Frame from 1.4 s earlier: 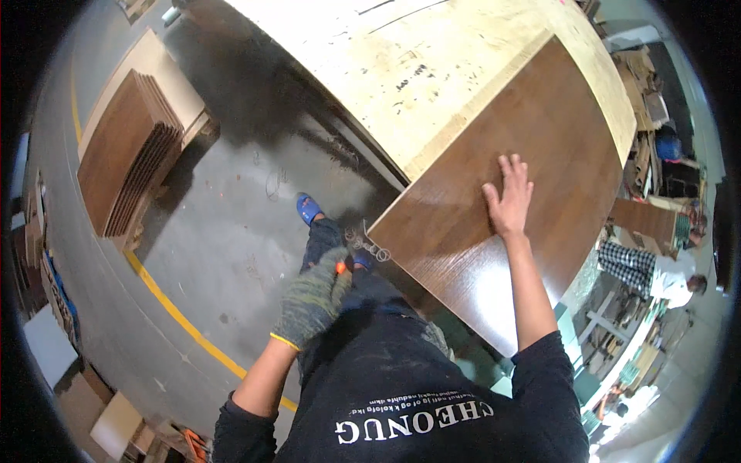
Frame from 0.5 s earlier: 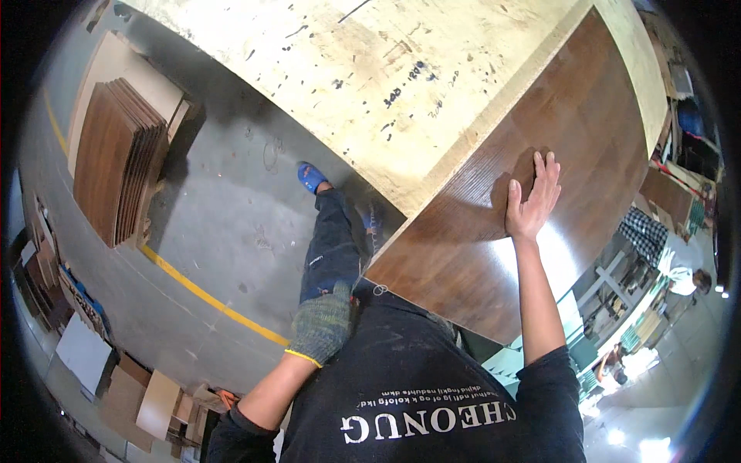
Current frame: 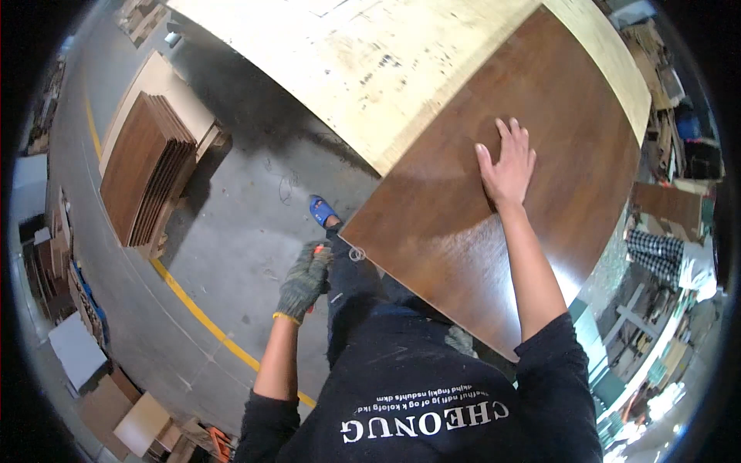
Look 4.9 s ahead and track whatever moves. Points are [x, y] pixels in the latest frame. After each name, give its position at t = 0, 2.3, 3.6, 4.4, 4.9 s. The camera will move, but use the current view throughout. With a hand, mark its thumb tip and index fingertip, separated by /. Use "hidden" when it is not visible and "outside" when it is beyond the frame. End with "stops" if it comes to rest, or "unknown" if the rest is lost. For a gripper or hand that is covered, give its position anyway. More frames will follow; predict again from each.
dark brown wood-grain panel: [509, 179] [520, 180] [463, 155] [417, 117] [421, 115]
orange utility knife: [318, 250] [294, 266] hidden [226, 299] [240, 279]
left hand: [333, 263]/[329, 258] [295, 216]/[293, 199] [318, 245]/[323, 227] [258, 256]/[271, 248] [274, 269]/[275, 256]
right hand: [481, 150]/[503, 125] [535, 312]/[558, 306] [478, 296]/[457, 281] [391, 229]/[381, 225] [392, 228]/[388, 231]

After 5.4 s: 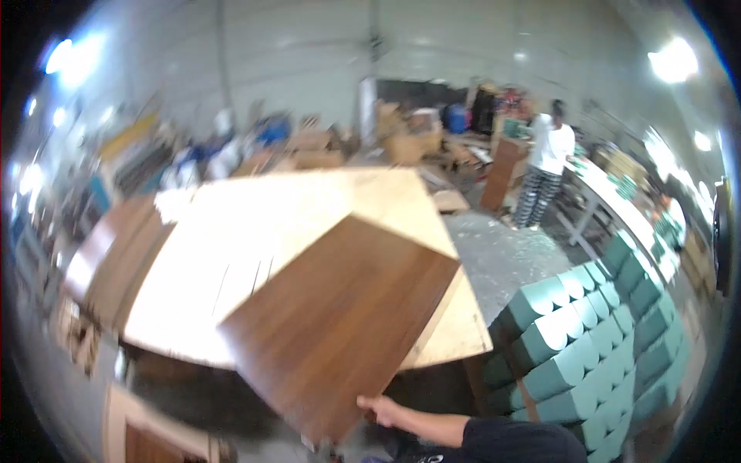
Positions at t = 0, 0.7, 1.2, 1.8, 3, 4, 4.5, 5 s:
dark brown wood-grain panel: [342, 322] [349, 321] [357, 334] [330, 336] [340, 335] [363, 340] [351, 328] [343, 335]
orange utility knife: hidden hidden [211, 434] [196, 394] hidden hidden [329, 456] [304, 448]
left hand: [342, 446]/[330, 435] [240, 426]/[240, 422] [214, 390]/[213, 384] [226, 385]/[231, 368] [245, 405]/[234, 391] [290, 389]/[283, 373] [343, 426]/[339, 410] [322, 414]/[317, 395]
right hand: [358, 399]/[355, 394] [424, 358]/[425, 354] [439, 388]/[434, 386] [446, 383]/[446, 394] [509, 361]/[511, 365] [473, 406]/[462, 410] [422, 383]/[406, 390] [420, 369]/[418, 370]

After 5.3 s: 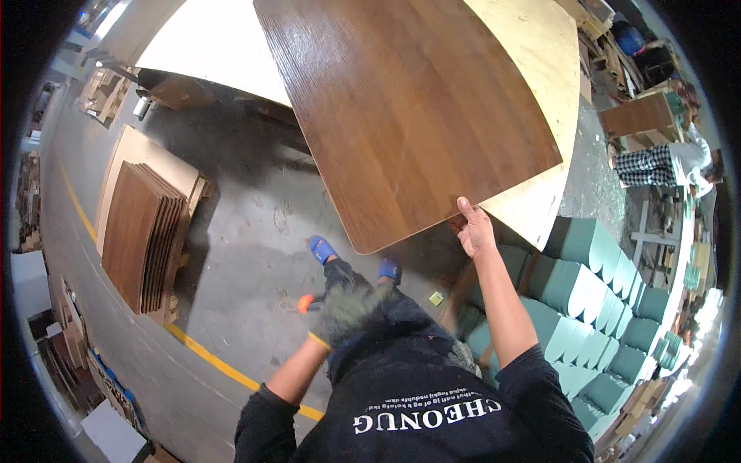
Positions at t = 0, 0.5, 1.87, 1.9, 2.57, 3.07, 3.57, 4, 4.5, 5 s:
dark brown wood-grain panel: [401, 98] [370, 123] [362, 91] [362, 91] [354, 83] [348, 86] [355, 94] [331, 93] [345, 76] [410, 108]
orange utility knife: [313, 302] [288, 308] hidden hidden hidden [373, 288] [364, 301] [357, 311] [350, 321] hidden
left hand: [360, 294]/[378, 274] [258, 286]/[243, 275] [224, 200]/[222, 173] [225, 197]/[222, 171] [320, 212]/[324, 181] [418, 265]/[425, 246] [294, 199]/[291, 181] [329, 243]/[318, 226] [407, 294]/[412, 277] [240, 281]/[243, 271]
right hand: [460, 197]/[456, 199] [490, 265]/[472, 257] [494, 196]/[489, 209] [493, 197]/[486, 208] [425, 184]/[424, 191] [426, 169]/[428, 185] [417, 169]/[420, 187] [424, 173]/[426, 184] [410, 194]/[411, 195] [467, 248]/[460, 245]

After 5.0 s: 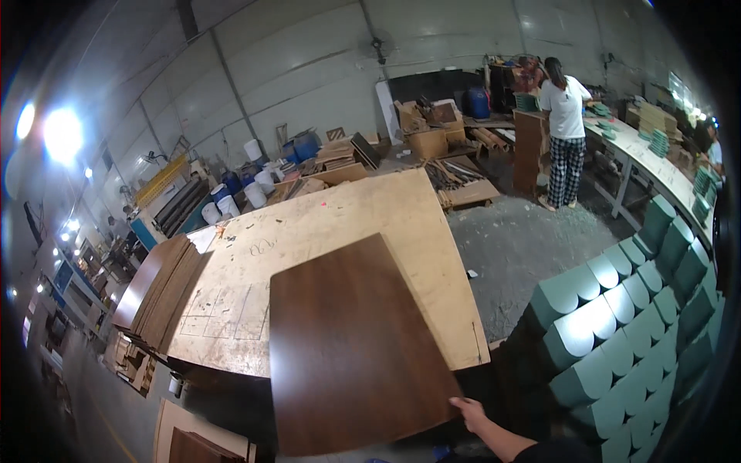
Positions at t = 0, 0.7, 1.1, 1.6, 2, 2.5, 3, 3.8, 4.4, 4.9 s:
dark brown wood-grain panel: [350, 347] [381, 334] [371, 294] [365, 358] [384, 356] [384, 355] [363, 344] [341, 333] [337, 334] [321, 343]
orange utility knife: hidden hidden outside [245, 419] hidden hidden hidden hidden hidden outside
left hand: outside [370, 448]/[363, 444] [325, 440]/[318, 428] [194, 404]/[200, 390] [244, 432]/[249, 428] [295, 450]/[282, 441] outside [373, 451]/[373, 440] [319, 458]/[321, 449] outside
right hand: [448, 400]/[447, 402] [513, 338]/[511, 325] [490, 279]/[483, 275] [528, 368]/[519, 347] [535, 376]/[505, 355] [491, 376]/[505, 377] [405, 391]/[434, 362] [405, 396]/[423, 378] [379, 428]/[383, 437] [338, 432]/[339, 436]

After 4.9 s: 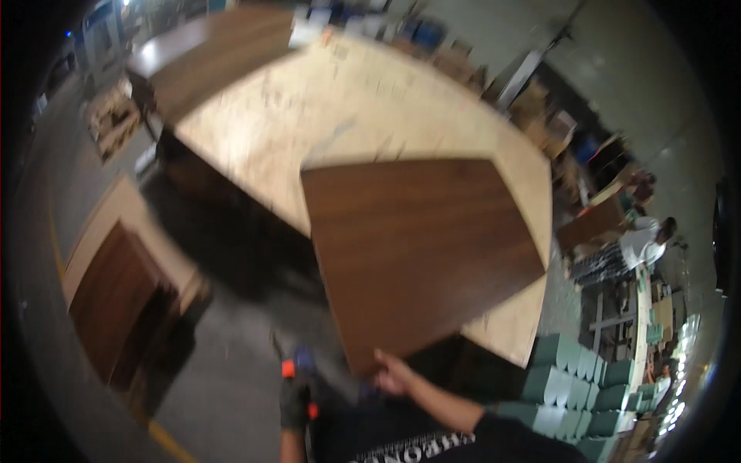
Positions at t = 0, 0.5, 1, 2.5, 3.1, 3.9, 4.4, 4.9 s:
dark brown wood-grain panel: [415, 249] [420, 260] [422, 258] [413, 255] [442, 275] [450, 279] [464, 286] [463, 285]
orange utility knife: [289, 373] [346, 398] [334, 394] [280, 215] [341, 341] [309, 334] [345, 379] [335, 367]
left hand: [298, 386]/[305, 392] [346, 404]/[330, 388] [336, 398]/[322, 382] [284, 219]/[277, 209] [338, 344]/[325, 334] [313, 341]/[303, 326] [346, 391]/[337, 373] [334, 373]/[331, 353]
right hand: [373, 355]/[362, 357] [360, 344]/[338, 352] [356, 345]/[339, 352] [366, 365]/[349, 363] [471, 375]/[475, 373] [491, 377]/[494, 374] [401, 378]/[384, 372] [389, 361]/[383, 358]

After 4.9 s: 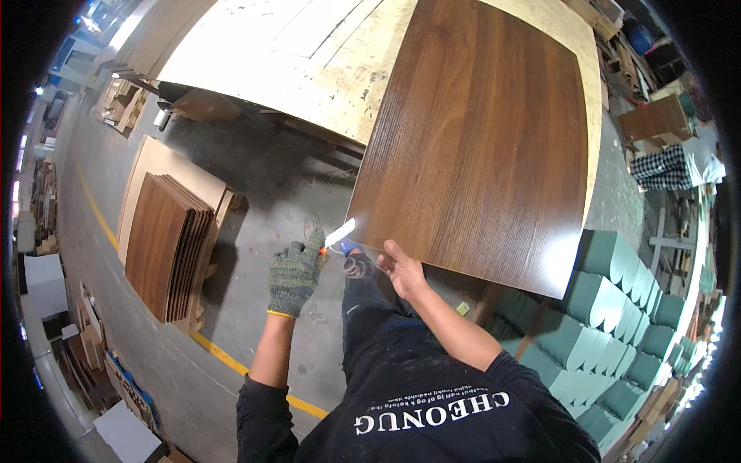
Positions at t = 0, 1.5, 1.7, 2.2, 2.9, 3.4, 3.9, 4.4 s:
dark brown wood-grain panel: [480, 145] [510, 167] [506, 165] [498, 151] [500, 140] [482, 150] [478, 151] [485, 140]
orange utility knife: [323, 251] [411, 275] [400, 227] [378, 130] [353, 51] [320, 135] [369, 234] [314, 205]
left hand: [322, 258]/[317, 234] [412, 278]/[406, 262] [401, 235]/[393, 221] [380, 136]/[371, 123] [355, 52]/[348, 49] [336, 136]/[327, 136] [374, 237]/[352, 227] [323, 210]/[307, 205]
right hand: [388, 243]/[385, 240] [451, 302]/[449, 284] [452, 303]/[450, 285] [451, 310]/[449, 293] [468, 303]/[473, 303] [545, 301]/[551, 296] [493, 241]/[504, 189] [444, 227]/[419, 195]

